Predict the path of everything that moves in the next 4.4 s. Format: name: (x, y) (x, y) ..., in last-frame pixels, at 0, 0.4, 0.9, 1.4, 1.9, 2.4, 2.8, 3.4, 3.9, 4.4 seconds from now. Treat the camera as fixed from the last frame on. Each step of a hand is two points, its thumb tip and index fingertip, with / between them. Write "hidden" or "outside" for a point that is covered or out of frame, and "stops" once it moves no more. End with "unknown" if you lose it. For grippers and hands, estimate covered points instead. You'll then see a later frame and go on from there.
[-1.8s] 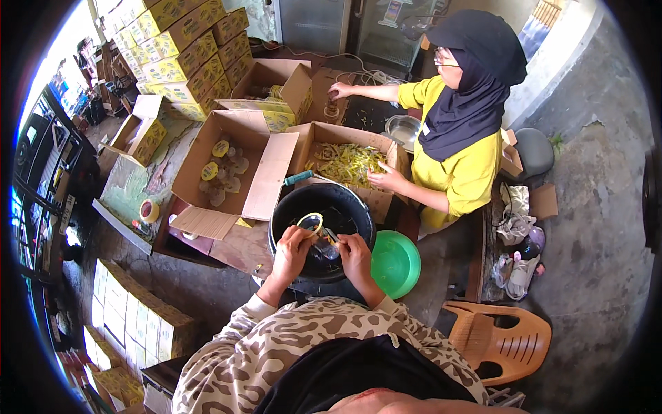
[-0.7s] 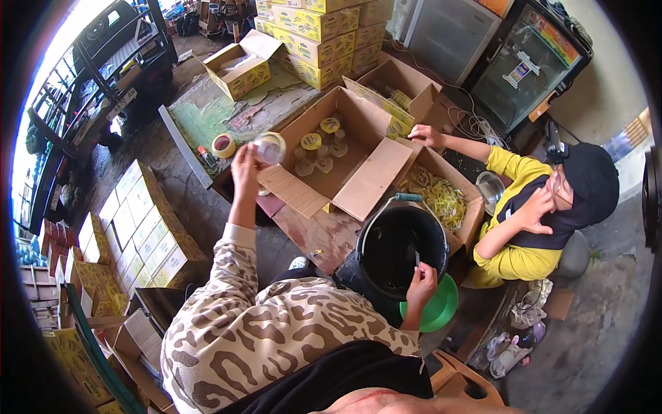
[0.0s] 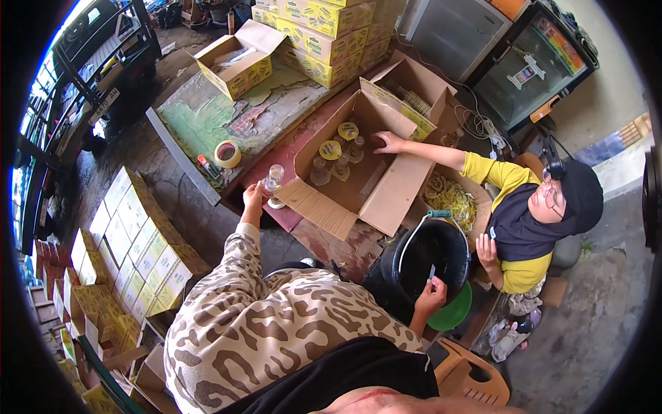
clear plastic cup with yellow rim: (274, 178) (274, 190) stops
clear drink cup with yellow lemon lid: (320, 172) (320, 172) (320, 172) (320, 172) (320, 172) (319, 177) (362, 171) (413, 232) (410, 224) (419, 224)
small metal blade: (431, 273) (437, 278) (433, 278) (432, 275) (431, 276) (428, 274) (420, 270) (450, 294) hidden hidden
left hand: (260, 181)/(264, 184) (274, 199)/(267, 186) (282, 209)/(270, 193) (259, 192)/(251, 172) (317, 174)/(319, 170) (319, 174)/(317, 170) (337, 178)/(344, 173) (411, 254)/(419, 237) (415, 240)/(416, 227) (420, 236)/(417, 227)
right hand: (430, 281)/(434, 278) (433, 284)/(438, 282) (432, 285)/(436, 283) (430, 283)/(435, 281) (429, 282)/(433, 281) (425, 282)/(430, 281) (419, 278)/(424, 275) (448, 297)/(450, 297) (451, 259)/(452, 258) (388, 226)/(390, 223)

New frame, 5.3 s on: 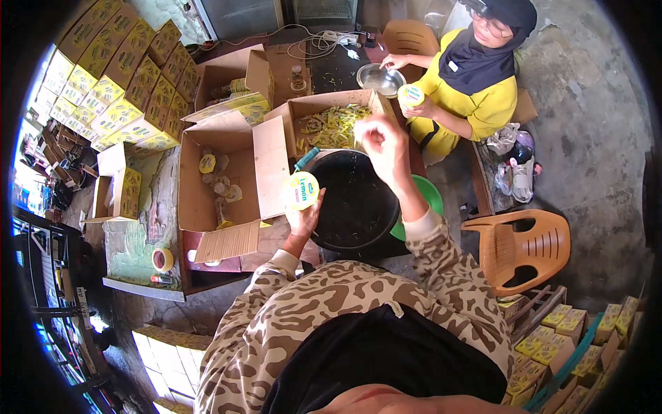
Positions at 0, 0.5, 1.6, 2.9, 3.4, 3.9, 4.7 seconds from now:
clear drink cup with yellow lemon lid: (301, 193) (304, 197) (314, 197) (330, 201) stops
small metal blade: hidden hidden hidden (375, 187) (349, 196) stops
left hand: (319, 196)/(316, 187) (296, 196)/(301, 182) (338, 206)/(326, 197) (341, 210)/(325, 192) stops
right hand: (361, 137)/(362, 134) (389, 145)/(389, 138) (397, 213)/(401, 209) (385, 186)/(386, 183) (358, 194)/(354, 193) (363, 191)/(361, 193) (356, 196)/(356, 198)

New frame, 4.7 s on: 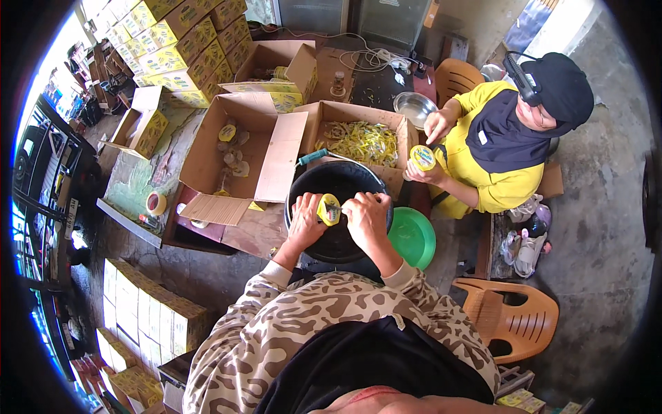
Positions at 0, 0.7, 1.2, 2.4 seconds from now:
small metal blade: (336, 209) (381, 213) (393, 241) (394, 211)
left hand: (328, 221)/(324, 197) (333, 219)/(323, 198) (333, 229)/(316, 206) (323, 224)/(309, 209)
right hand: (347, 209)/(346, 211) (389, 219)/(390, 216) (394, 243)/(396, 242) (400, 214)/(399, 210)

